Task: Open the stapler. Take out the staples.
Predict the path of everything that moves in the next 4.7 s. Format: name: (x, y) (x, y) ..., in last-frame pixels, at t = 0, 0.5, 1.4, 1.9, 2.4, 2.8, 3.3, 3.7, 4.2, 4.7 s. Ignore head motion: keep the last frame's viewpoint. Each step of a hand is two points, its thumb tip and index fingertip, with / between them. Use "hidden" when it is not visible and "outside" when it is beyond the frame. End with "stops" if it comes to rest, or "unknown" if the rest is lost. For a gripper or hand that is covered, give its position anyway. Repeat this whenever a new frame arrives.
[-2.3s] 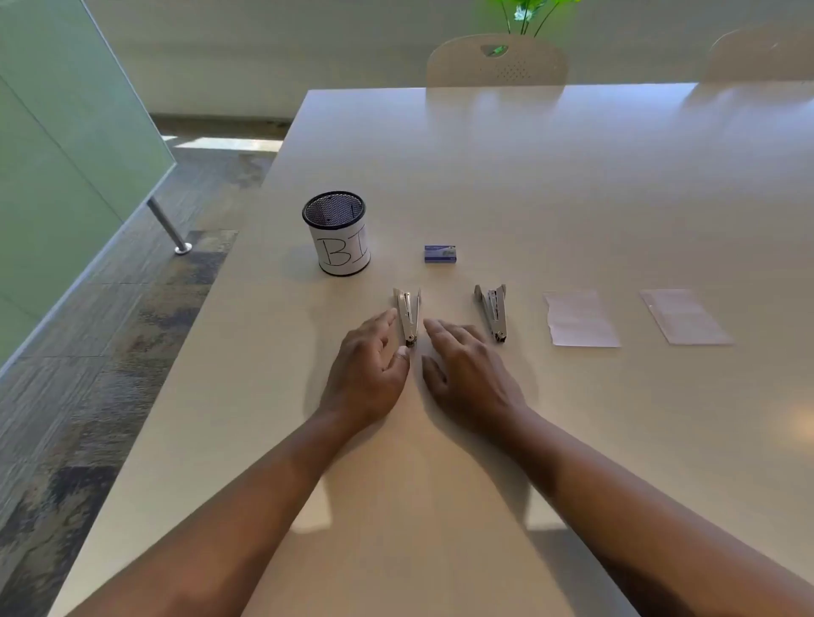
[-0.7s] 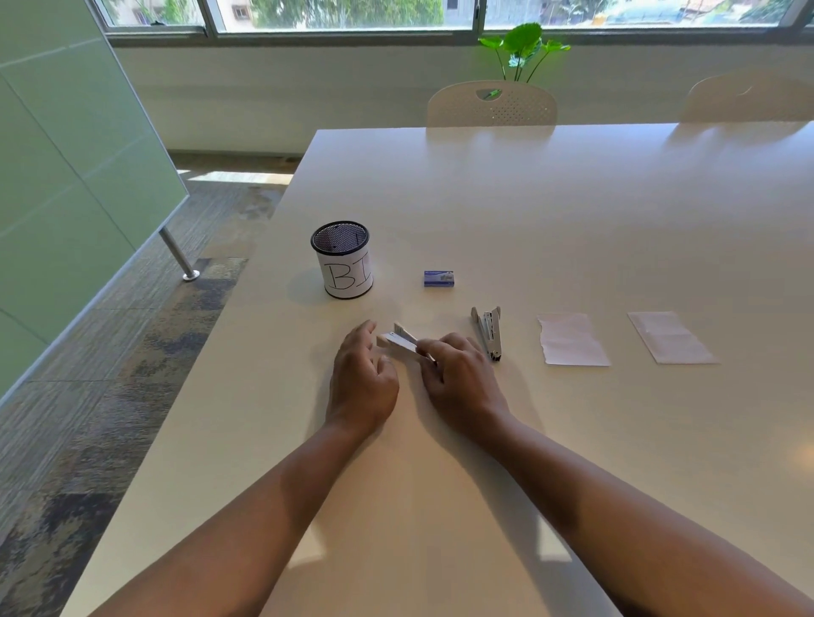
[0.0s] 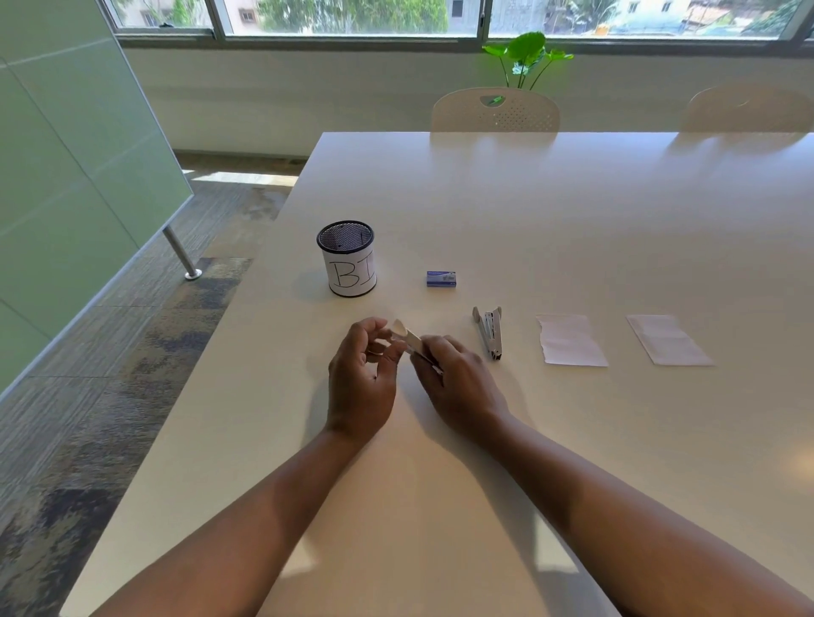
silver metal stapler: (412, 343) (413, 353) (416, 362) (406, 360) (418, 364) (431, 375) (431, 371) (433, 397) stops
left hand: (396, 343)/(383, 323) (390, 328)/(403, 364) (383, 329)/(393, 367) (359, 313)/(372, 331) (388, 325)/(394, 325) (414, 337)/(419, 320) (414, 339)/(422, 323) (412, 340)/(419, 319) (411, 341)/(420, 322) (420, 335)/(422, 324)
right hand: (416, 355)/(417, 350) (410, 365)/(420, 365) (427, 350)/(447, 360) (421, 374)/(428, 375) (426, 384)/(423, 356) (424, 372)/(420, 329) (422, 367)/(425, 336) (416, 354)/(421, 317) (415, 356)/(426, 333) (414, 359)/(431, 344)

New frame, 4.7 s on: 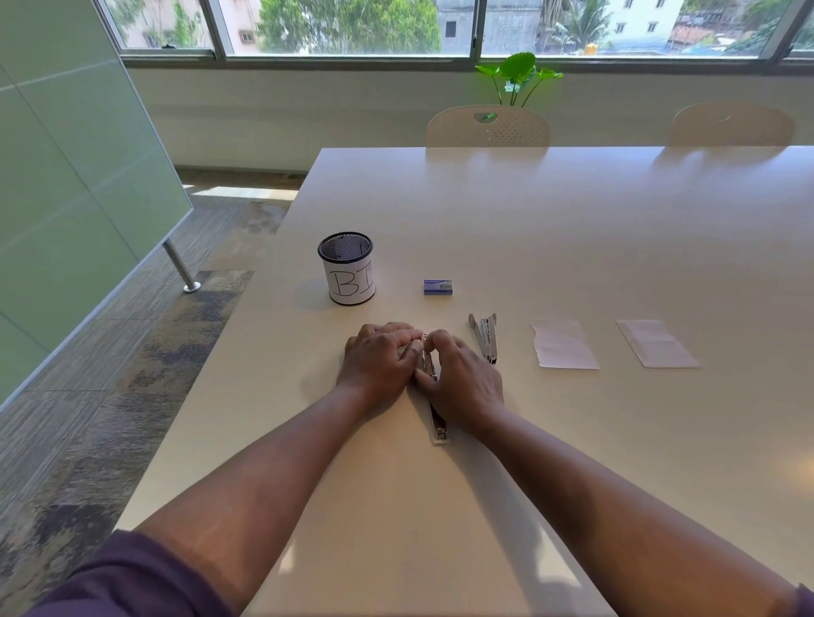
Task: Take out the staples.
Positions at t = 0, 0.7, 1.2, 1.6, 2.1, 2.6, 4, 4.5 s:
left hand: (417, 341)/(419, 331) (421, 343)/(419, 330) (416, 342)/(418, 326) (413, 321)/(413, 305) (445, 287)/(432, 266) (449, 292)/(442, 277) (446, 289)/(450, 275) (446, 288)/(450, 275)
right hand: (412, 363)/(428, 350) (416, 372)/(426, 361) (423, 363)/(428, 358) (450, 314)/(447, 317) (465, 287)/(465, 277) (454, 293)/(453, 277) (462, 283)/(462, 283) (459, 285)/(461, 283)

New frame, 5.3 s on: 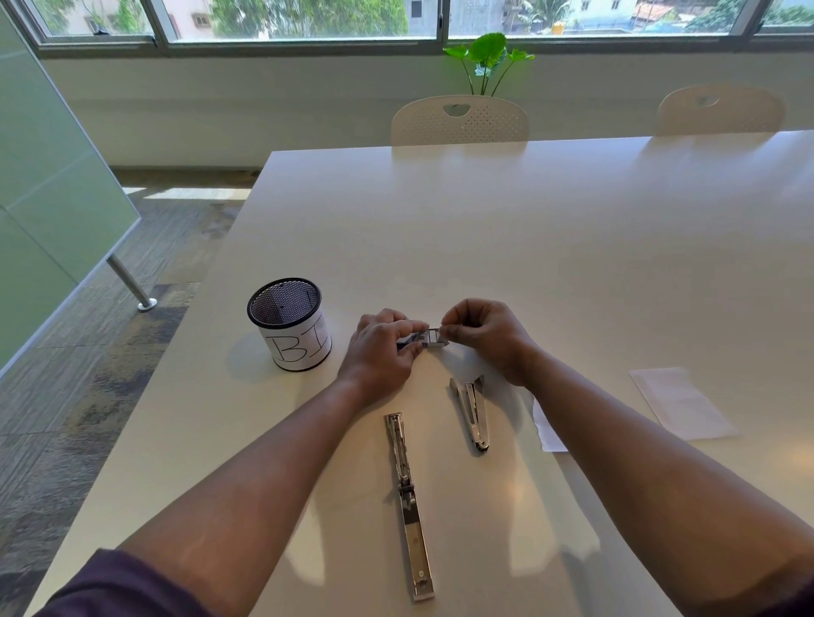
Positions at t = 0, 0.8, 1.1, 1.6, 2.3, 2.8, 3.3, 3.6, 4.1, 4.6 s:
left hand: (420, 340)/(425, 322) (420, 340)/(425, 321) (421, 341)/(424, 321) (421, 340)/(424, 321) (421, 342)/(425, 323) (424, 346)/(420, 312) (426, 347)/(410, 316) (425, 348)/(412, 321) (426, 348)/(412, 323) (406, 344)/(398, 322)
right hand: (443, 333)/(444, 331) (441, 332)/(440, 336) (428, 357)/(427, 353) (433, 346)/(431, 323) (442, 341)/(440, 338) (434, 345)/(435, 342) (434, 344)/(434, 329) (440, 339)/(435, 333) (437, 339)/(434, 334) (428, 370)/(430, 354)

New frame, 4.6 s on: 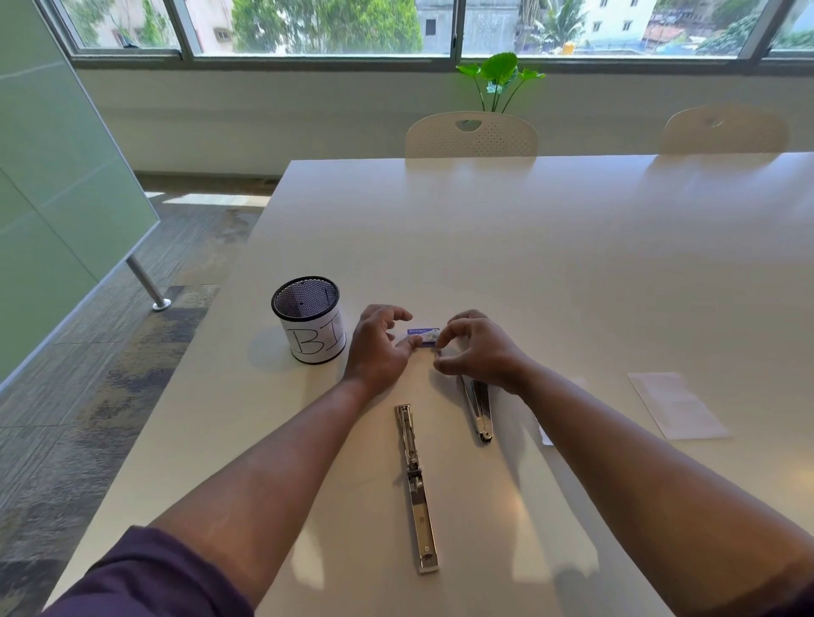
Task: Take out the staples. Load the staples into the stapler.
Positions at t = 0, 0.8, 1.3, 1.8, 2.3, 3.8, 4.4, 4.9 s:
small strip of staples: (438, 355) (407, 361) (408, 403) (408, 430) (411, 445) (412, 442) (409, 434) hidden
left hand: (417, 341)/(409, 320) (408, 369)/(413, 360) (402, 401)/(407, 388) (404, 411)/(408, 404) (408, 423)/(411, 418) (411, 434)/(409, 395) (403, 416)/(407, 415) (402, 414)/(406, 415)
right hand: (436, 366)/(438, 351) (408, 385)/(405, 373) (411, 414)/(409, 402) (409, 461)/(411, 451) (409, 462)/(409, 456) (412, 463)/(416, 461) (413, 466)/(417, 461) (406, 451)/(402, 437)

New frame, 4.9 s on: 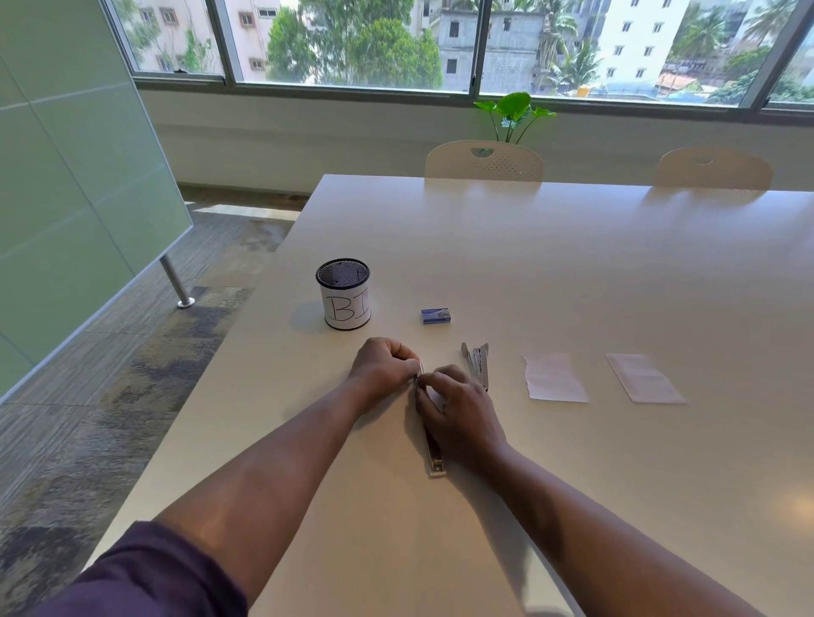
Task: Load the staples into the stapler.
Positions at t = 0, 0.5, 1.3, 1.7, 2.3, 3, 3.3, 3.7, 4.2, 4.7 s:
silver metal stapler: (430, 429) (429, 427) (427, 404) (432, 387) (425, 376) (427, 377) (437, 371) (422, 381) (419, 398) (412, 402)
left hand: (416, 368)/(419, 369) (420, 369)/(418, 368) (421, 370)/(417, 366) (418, 354)/(407, 340) (407, 349)/(401, 339) (408, 348)/(400, 336) (427, 348)/(433, 335) (422, 339)/(445, 358) (405, 351)/(416, 387) (409, 357)/(407, 391)
right hand: (419, 389)/(416, 382) (414, 394)/(423, 373) (419, 413)/(425, 376) (429, 399)/(440, 375) (439, 394)/(450, 381) (427, 386)/(471, 369) (426, 377)/(436, 353) (409, 401)/(429, 343) (403, 405)/(416, 384) (402, 411)/(419, 404)

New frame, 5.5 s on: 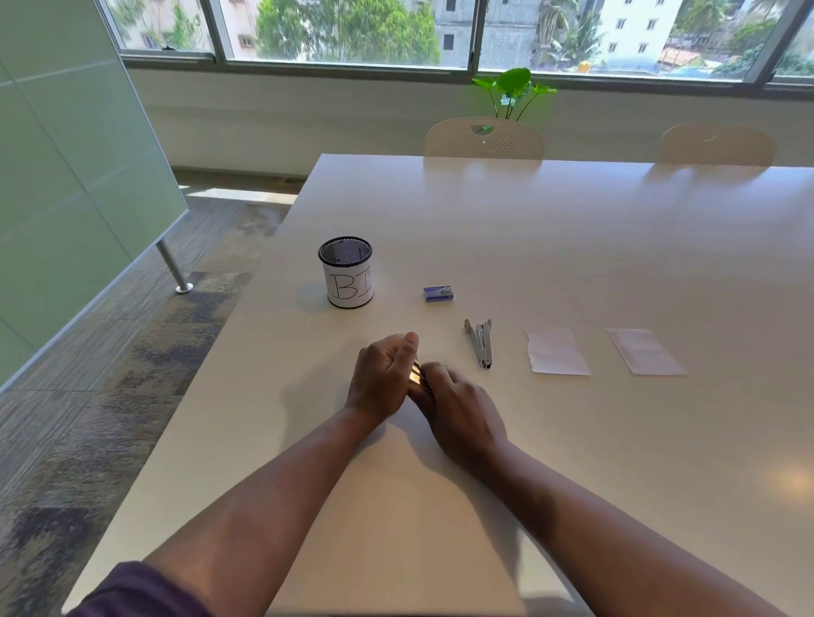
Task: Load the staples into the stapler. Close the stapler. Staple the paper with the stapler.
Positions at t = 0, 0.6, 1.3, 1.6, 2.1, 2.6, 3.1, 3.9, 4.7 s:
silver metal stapler: (417, 377) (416, 377) (524, 361) (592, 362) (595, 356) (611, 344) (471, 352) (477, 347) (469, 361)
small pale pink paper: (556, 352) (556, 352) (556, 352) (556, 352) (550, 354) (552, 325) (450, 312) (435, 352) (430, 369)
left hand: (410, 335)/(409, 368) (409, 342)/(404, 370) (461, 345)/(452, 361) (552, 356)/(551, 339) (548, 352)/(538, 322) (536, 317)/(531, 319) (439, 313)/(443, 300) (417, 346)/(422, 342) (420, 363)/(420, 353)
right hand: (408, 385)/(424, 379) (407, 385)/(423, 383) (520, 374)/(533, 370) (585, 368)/(598, 372) (581, 364)/(600, 371) (583, 336)/(588, 349) (446, 366)/(458, 320) (449, 349)/(445, 351) (450, 374)/(442, 363)

